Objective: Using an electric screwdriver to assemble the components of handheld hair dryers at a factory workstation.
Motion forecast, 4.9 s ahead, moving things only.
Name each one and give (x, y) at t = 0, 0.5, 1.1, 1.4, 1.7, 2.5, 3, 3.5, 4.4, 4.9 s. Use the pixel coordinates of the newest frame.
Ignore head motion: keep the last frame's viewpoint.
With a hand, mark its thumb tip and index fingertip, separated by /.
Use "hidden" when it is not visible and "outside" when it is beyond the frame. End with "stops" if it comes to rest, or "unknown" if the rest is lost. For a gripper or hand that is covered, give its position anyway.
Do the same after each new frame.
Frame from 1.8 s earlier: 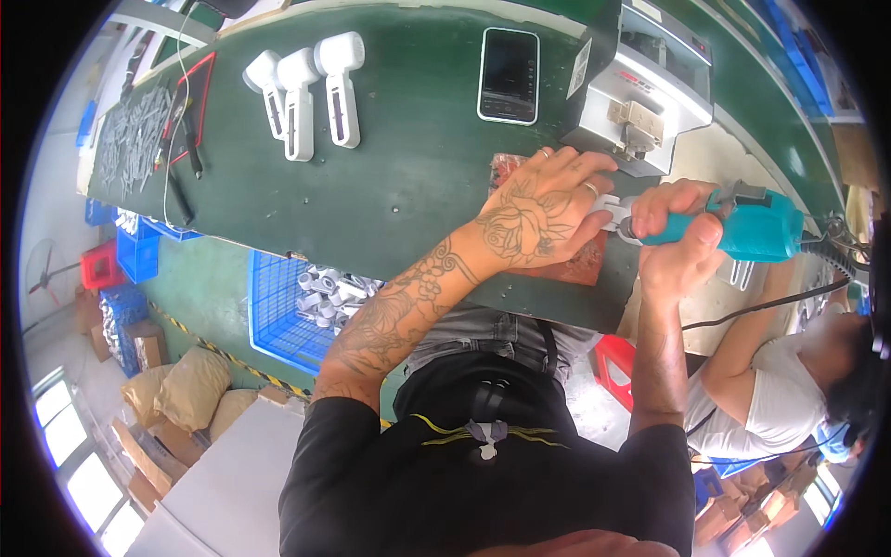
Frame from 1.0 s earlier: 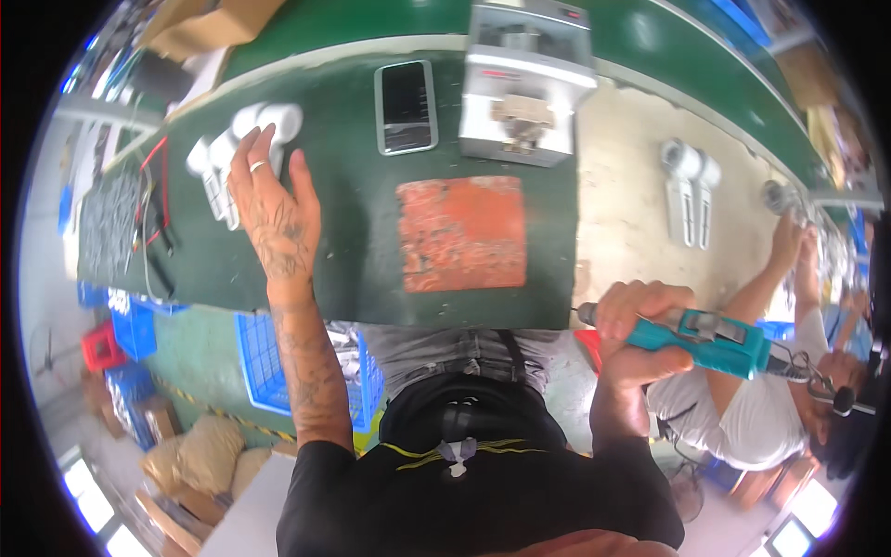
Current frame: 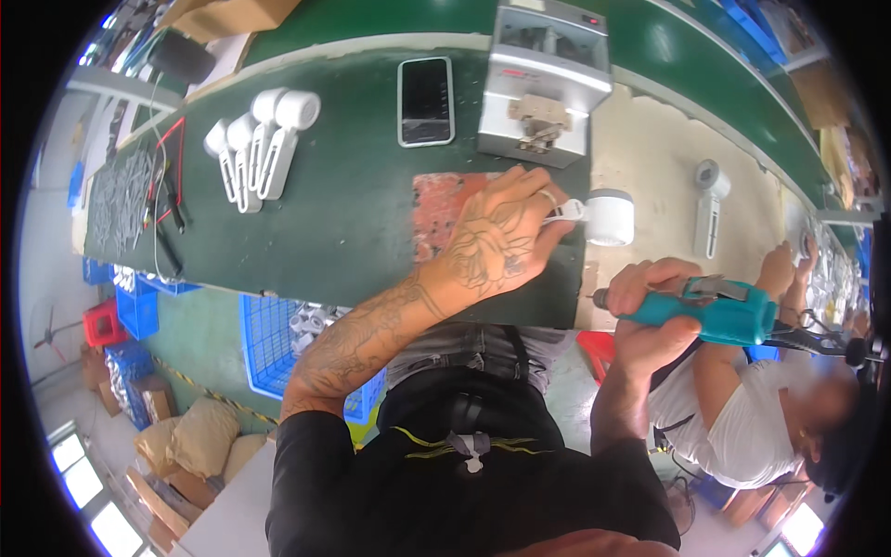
teal electric screwdriver: (699, 311) (638, 85) (637, 141) (629, 144) (622, 144) (626, 80) (632, 177) (625, 189) (695, 323) (694, 342)
white handheld hair dryer: (581, 214) (536, 214) (542, 216) (540, 218) (538, 218) (539, 211) (537, 210) (535, 212) (290, 138) (287, 148)
left hand: (559, 229)/(555, 208) (523, 215)/(525, 196) (522, 213)/(524, 194) (522, 214)/(524, 198) (524, 214)/(516, 203) (520, 209)/(522, 191) (515, 209)/(517, 194) (514, 210)/(522, 190) (306, 151)/(299, 131) (634, 189)/(633, 159)
right hand: (695, 334)/(651, 258) (601, 60)/(575, 60) (608, 125)/(579, 119) (602, 136)/(579, 128) (591, 134)/(569, 144) (588, 53)/(567, 68) (603, 167)/(574, 149) (593, 192)/(573, 174) (705, 361)/(657, 286) (692, 372)/(657, 300)

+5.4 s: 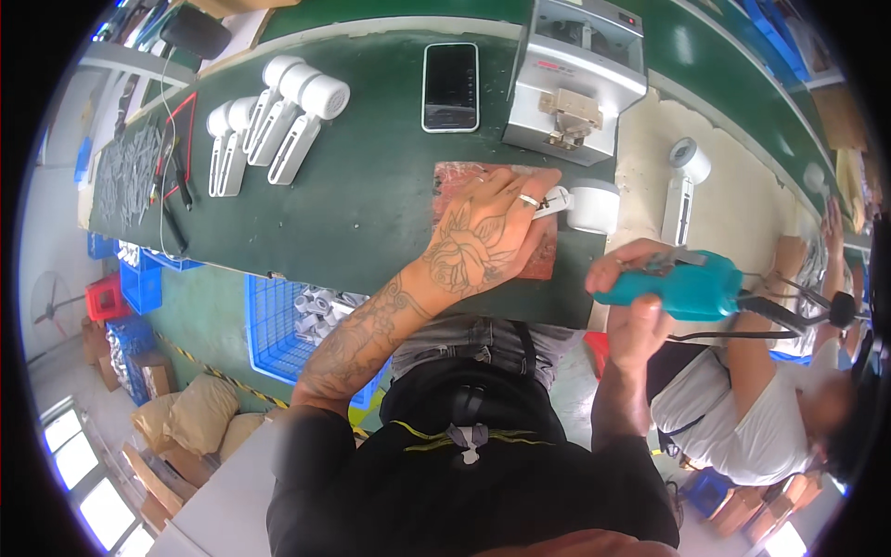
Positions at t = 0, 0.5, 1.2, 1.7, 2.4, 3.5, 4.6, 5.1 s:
teal electric screwdriver: (671, 287) (709, 255) (668, 210) (671, 206) (673, 87) (643, 143) (679, 134) (653, 187)
white handheld hair dryer: (565, 203) (550, 223) (543, 234) (546, 235) (550, 218) (543, 210) stops
left hand: (542, 222)/(558, 176) (542, 238)/(545, 206) (540, 238)/(531, 220) (545, 243)/(534, 220) (544, 230)/(548, 194) (546, 233)/(536, 191) (532, 216)/(544, 187) (536, 218)/(542, 185)
right hand: (654, 308)/(626, 248) (746, 292)/(672, 189) (682, 224)/(611, 151) (676, 216)/(610, 150) (647, 55)/(615, 48) (608, 133)/(587, 138) (658, 104)/(611, 100) (619, 182)/(592, 156)

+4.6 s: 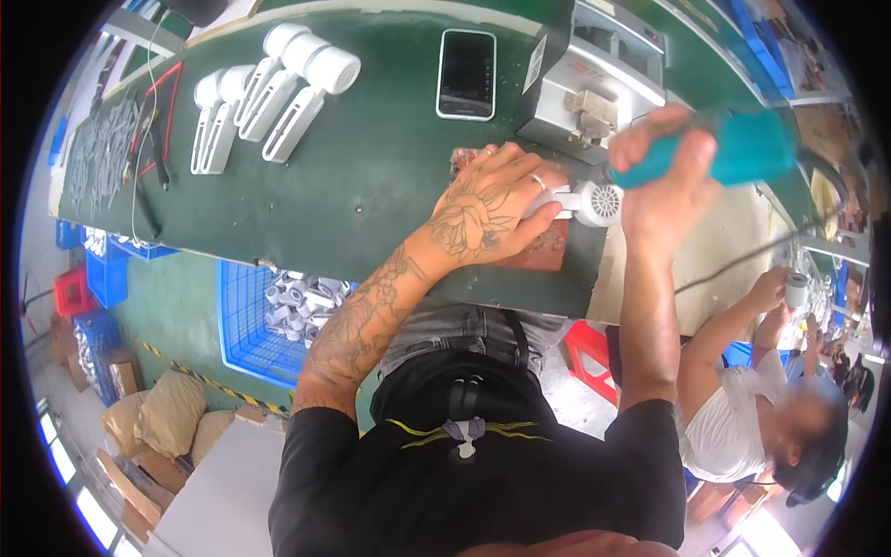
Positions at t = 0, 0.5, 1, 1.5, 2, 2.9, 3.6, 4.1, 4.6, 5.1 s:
teal electric screwdriver: (707, 152) (679, 194) (679, 199) (697, 318) (689, 324) (724, 254) (700, 212) stops
white handheld hair dryer: (572, 202) (565, 205) (560, 204) (352, 117) (317, 115) stops
white handheld hair dryer: (685, 205) (685, 205) (685, 205) (685, 205) (692, 195) (593, 218) (578, 226) (582, 230) stops
left hand: (549, 209)/(562, 183) (553, 212)/(559, 181) (548, 213)/(555, 184) (346, 142)/(339, 118) (688, 220)/(663, 179) (560, 225)/(568, 194) (558, 228)/(552, 206) (556, 230)/(548, 209) (557, 238)/(546, 214) (554, 239)/(542, 215)
right hand: (698, 126)/(646, 112) (657, 187)/(621, 160) (654, 204)/(623, 178) (703, 349)/(664, 280) (669, 337)/(650, 279) (742, 278)/(680, 192) (699, 221)/(643, 156) (690, 226)/(636, 158) stops

